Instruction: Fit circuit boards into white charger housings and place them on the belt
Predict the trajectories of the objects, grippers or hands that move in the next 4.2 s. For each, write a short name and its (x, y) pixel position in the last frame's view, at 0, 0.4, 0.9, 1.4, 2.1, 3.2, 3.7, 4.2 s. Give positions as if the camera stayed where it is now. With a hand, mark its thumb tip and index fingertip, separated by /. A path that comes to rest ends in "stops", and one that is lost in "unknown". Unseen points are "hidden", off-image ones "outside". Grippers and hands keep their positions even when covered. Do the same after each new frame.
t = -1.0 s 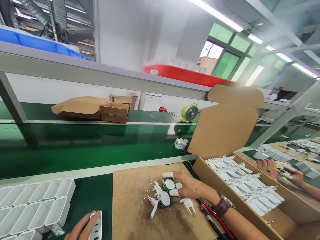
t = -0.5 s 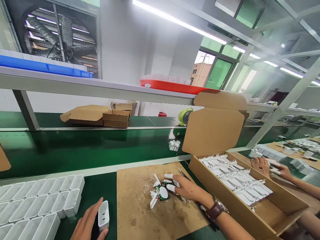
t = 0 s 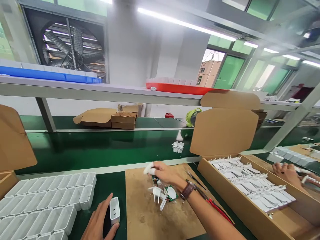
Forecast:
circuit board with white plug: (157, 181) (140, 200) (132, 203) (124, 210) (121, 212) (120, 210) (115, 215) (113, 209)
right hand: (150, 174)/(144, 177) (136, 198)/(130, 184) (142, 211)/(133, 192) (145, 228)/(125, 197) (140, 226)/(124, 212) (137, 220)/(124, 211) (130, 217)/(117, 209) (128, 226)/(115, 221)

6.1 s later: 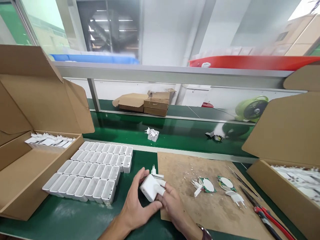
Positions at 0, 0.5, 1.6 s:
white charger housing: (149, 188) (152, 189) (156, 162)
circuit board with white plug: (154, 181) (151, 189) (157, 160)
left hand: (154, 194)/(145, 171) (156, 195)/(144, 171) (155, 170)/(153, 148)
right hand: (154, 188)/(149, 185) (157, 185)/(150, 185) (170, 184)/(164, 180)

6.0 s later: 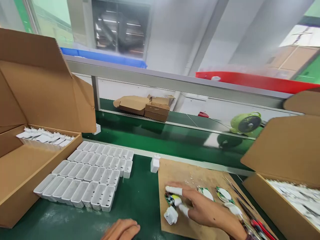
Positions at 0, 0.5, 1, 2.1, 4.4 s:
white charger housing: (107, 198) (108, 198) (137, 204) (139, 208) hidden
circuit board with white plug: (173, 199) (175, 203) (160, 205) (147, 206) hidden
right hand: (187, 206)/(170, 192) (187, 216)/(174, 201) (175, 223)/(162, 205) (163, 223)/(152, 190) unknown

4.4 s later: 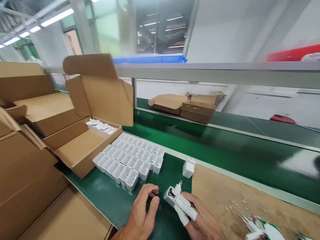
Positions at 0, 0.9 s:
left hand: (154, 196)/(158, 188) (161, 215)/(163, 194)

